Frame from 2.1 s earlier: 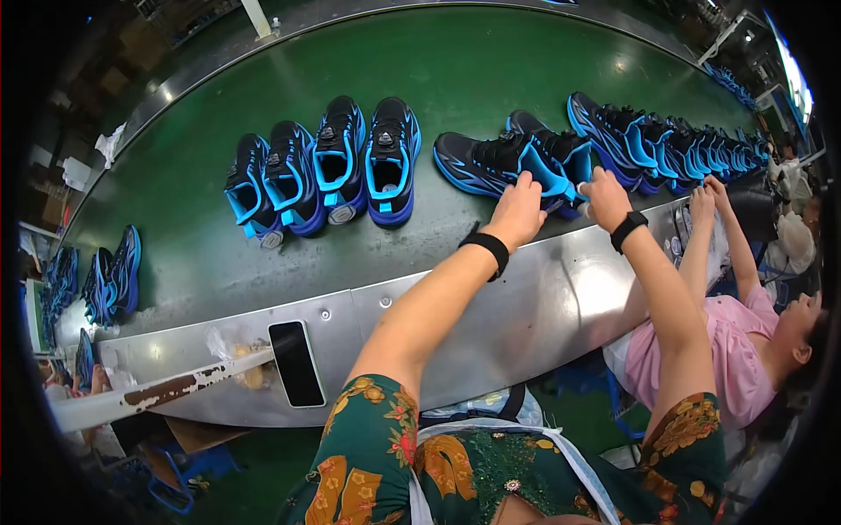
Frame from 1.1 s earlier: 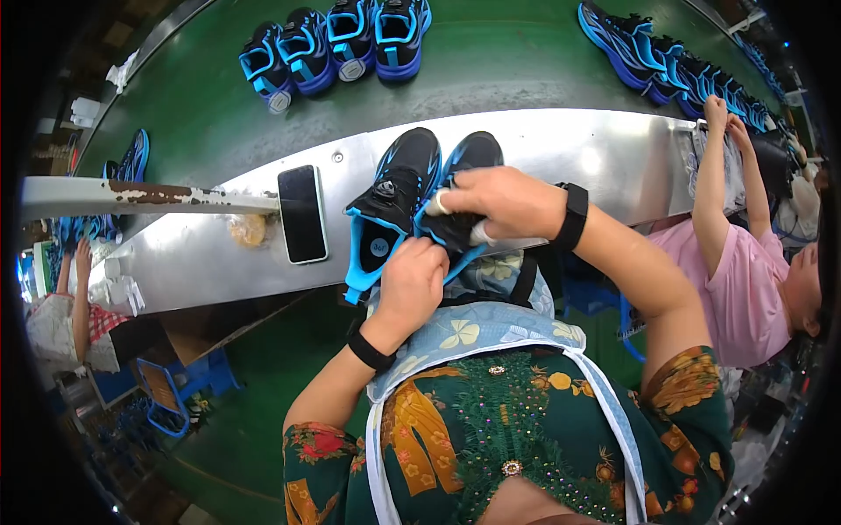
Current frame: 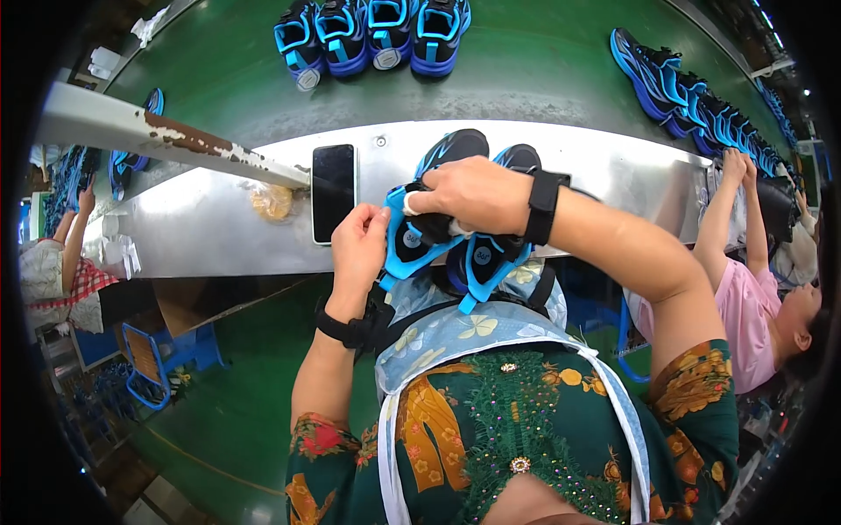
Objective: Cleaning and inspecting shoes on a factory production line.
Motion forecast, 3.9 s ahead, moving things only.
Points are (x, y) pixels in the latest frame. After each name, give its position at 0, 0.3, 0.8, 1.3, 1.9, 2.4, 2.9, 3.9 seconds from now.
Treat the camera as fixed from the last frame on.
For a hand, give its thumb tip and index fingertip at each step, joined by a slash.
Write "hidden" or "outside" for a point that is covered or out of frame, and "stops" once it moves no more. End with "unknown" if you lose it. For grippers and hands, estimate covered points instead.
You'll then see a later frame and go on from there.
black and blue sneaker: (499, 243) (499, 243) (508, 222) (509, 220) (507, 218) (506, 220) (504, 215) (510, 212)
left hand: (387, 213)/(383, 219) (422, 229)/(428, 243) (453, 282)/(454, 263) (451, 244)/(450, 218) (441, 236)/(450, 206) (443, 242)/(455, 216) (439, 239)/(446, 213) (503, 262)/(512, 271)
right hand: (452, 219)/(416, 204) (462, 222)/(408, 202) (509, 227)/(493, 196) (512, 244)/(509, 212) (503, 245)/(516, 220) (505, 244)/(517, 218) (496, 239)/(508, 216) (506, 244)/(508, 214)

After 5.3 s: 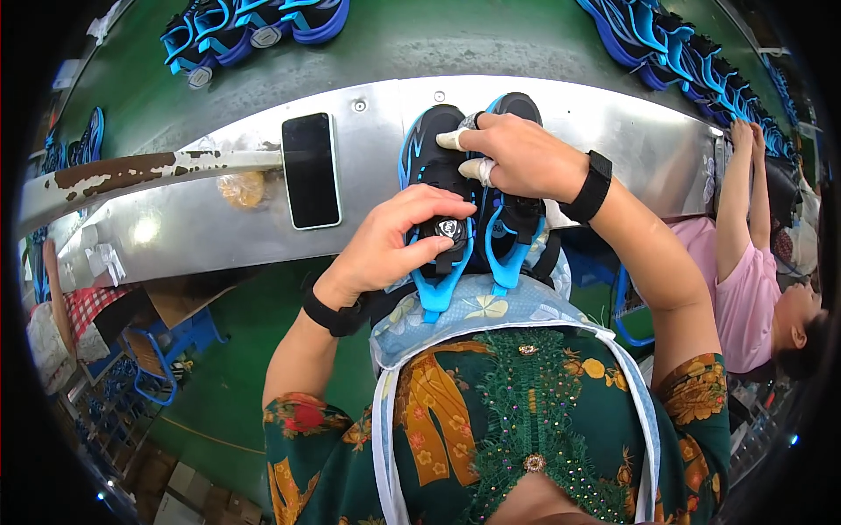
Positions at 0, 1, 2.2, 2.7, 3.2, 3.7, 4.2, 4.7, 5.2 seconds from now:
black and blue sneaker: (438, 197) (441, 191) outside stops
black and blue sneaker: (514, 199) (514, 180) outside stops
black and blue sneaker: (622, 33) (622, 33) (519, 125) (509, 133) (509, 133) (493, 139) (501, 159) (491, 180) (516, 202)
black and blue sneaker: (658, 50) (658, 50) (589, 193) (577, 197) (582, 208) (581, 239) (581, 239) (594, 224) (605, 219)
left hand: (450, 251)/(466, 209) (419, 246)/(399, 190) (466, 195)/(459, 155) (501, 251)/(508, 254) (532, 244)/(536, 247) (460, 140)/(442, 122) (488, 193)/(490, 199) (506, 280)/(491, 269) (525, 242)/(532, 216)
right hand: (467, 169)/(442, 140) (513, 239)/(535, 149) (526, 290)/(513, 230) (556, 220)/(532, 191) (564, 240)/(554, 211) (534, 130)/(485, 79) (534, 191)/(494, 157) (581, 245)/(566, 208) (578, 249)/(591, 215)

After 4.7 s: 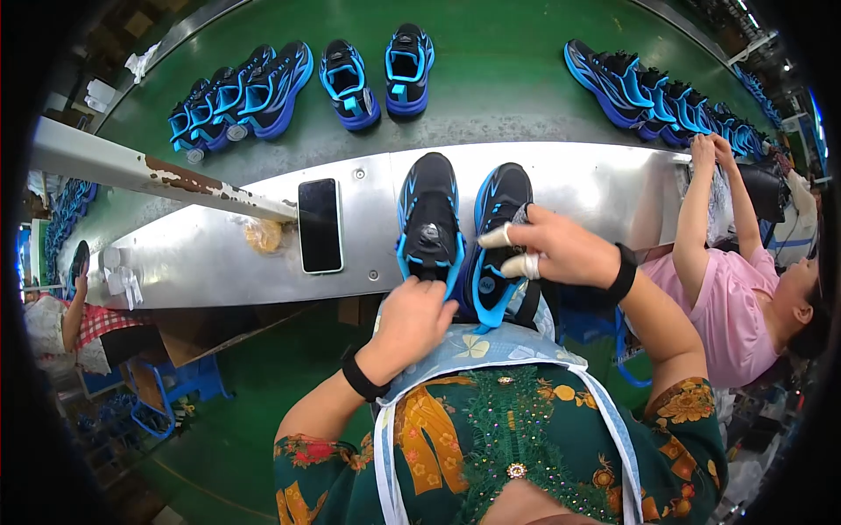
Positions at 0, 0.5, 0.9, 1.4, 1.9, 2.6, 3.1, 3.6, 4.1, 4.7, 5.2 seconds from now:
black and blue sneaker: (430, 223) (444, 235) (453, 236) (457, 241) (464, 239) (475, 240) (481, 238) (486, 236) (492, 237) (498, 235) (500, 237)
black and blue sneaker: (501, 239) (514, 235) (518, 235) (523, 239) (534, 238) (541, 237) (544, 236) (550, 233) (555, 233) (562, 231) (553, 233)
left hand: (449, 305)/(435, 296) (456, 268)/(458, 245) (458, 272)/(468, 248) (452, 273)/(470, 244) (457, 274)/(476, 248) (475, 273)/(492, 239) (485, 273)/(498, 225) (494, 272)/(501, 228) (493, 268)/(498, 240) (467, 288)/(454, 246) (469, 286)/(463, 257)
right hand: (506, 265)/(490, 236) (507, 270)/(514, 239) (508, 265)/(517, 235) (511, 262)/(530, 240) (520, 266)/(527, 232) (535, 263)/(541, 211) (544, 259)/(546, 222) (550, 258)/(551, 221) (556, 259)/(554, 220) (558, 258)/(553, 226) (574, 275)/(574, 240)

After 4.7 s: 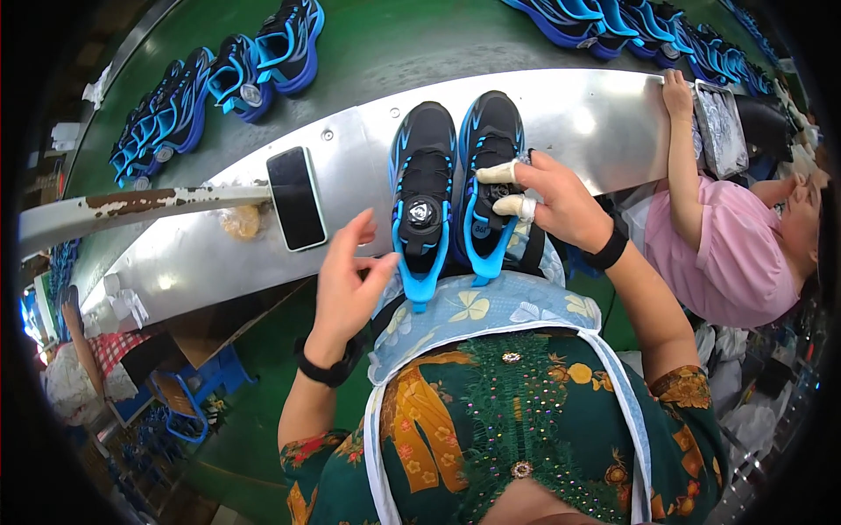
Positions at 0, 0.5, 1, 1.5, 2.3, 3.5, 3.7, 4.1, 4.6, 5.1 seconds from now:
black and blue sneaker: (423, 194) (426, 196) (336, 41) stops
black and blue sneaker: (491, 181) (493, 181) (506, 174) (511, 169) (515, 164) outside stops
black and blue sneaker: (552, 20) (552, 20) (552, 20) (552, 20) (552, 20) (552, 20) outside (519, 46) (463, 139) (463, 149)
black and blue sneaker: (601, 28) (601, 28) (601, 28) (601, 28) (601, 28) (579, 7) (572, 10) (577, 75) (529, 167) (529, 175)
left hand: (394, 259)/(375, 215) (399, 256)/(390, 225) (489, 257)/(501, 255) (500, 208)/(521, 216) (515, 204)/(526, 215) (508, 11)/outside (547, 45)/(536, 8) (531, 90)/(530, 79) (458, 249)/(476, 243) (508, 209)/(512, 220)
right hand: (496, 213)/(484, 175) (527, 228)/(527, 184) (507, 209)/(506, 177) (523, 198)/(519, 163) (544, 204)/(520, 172) (598, 45)/(588, 23) (590, 55)/(587, 31) (585, 122)/(583, 99) (579, 203)/(566, 182) (550, 188)/(520, 175)

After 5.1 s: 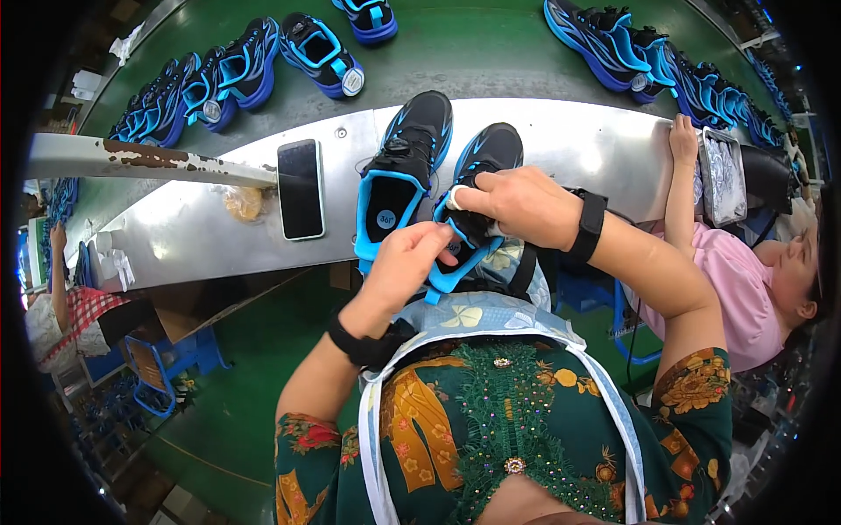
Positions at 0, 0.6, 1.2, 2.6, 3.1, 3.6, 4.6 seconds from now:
black and blue sneaker: (402, 171) (402, 171) (419, 172) (449, 194) (460, 190) (465, 190) (481, 193)
black and blue sneaker: (473, 203) (473, 202) (484, 219) (516, 200) (520, 197) (525, 198) (539, 198)
left hand: (449, 235)/(453, 247) (455, 256)/(464, 261) (413, 198)/(420, 217) (458, 225)/(470, 205) (471, 225)/(484, 197) (470, 227)/(489, 198) (479, 226)/(500, 205)
right hand: (498, 219)/(466, 203) (502, 216)/(479, 190) (453, 188)/(397, 170) (518, 216)/(521, 190) (518, 213)/(521, 184) (519, 243)/(540, 216) (535, 226)/(543, 190)

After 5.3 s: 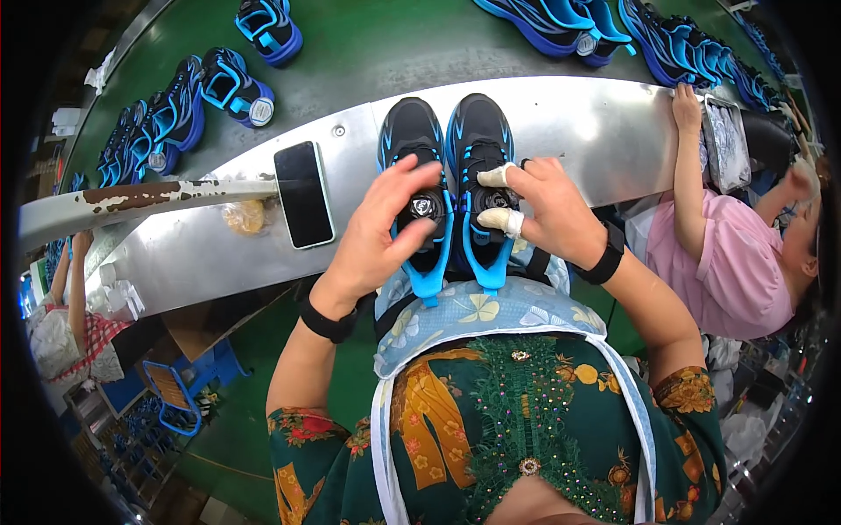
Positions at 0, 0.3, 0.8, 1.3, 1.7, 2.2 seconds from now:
black and blue sneaker: (417, 190) (417, 187) (421, 184) (423, 181) (424, 177) (428, 176)
left hand: (433, 229)/(441, 183) (426, 225)/(442, 178) (429, 215)/(423, 159) (399, 199)/(405, 186) (413, 217)/(434, 224) (420, 212)/(441, 224)
right hand: (486, 224)/(490, 184) (488, 220)/(490, 178) (490, 218)/(491, 176) (500, 192)/(494, 158) (433, 216)/(421, 198) (458, 204)/(421, 180)

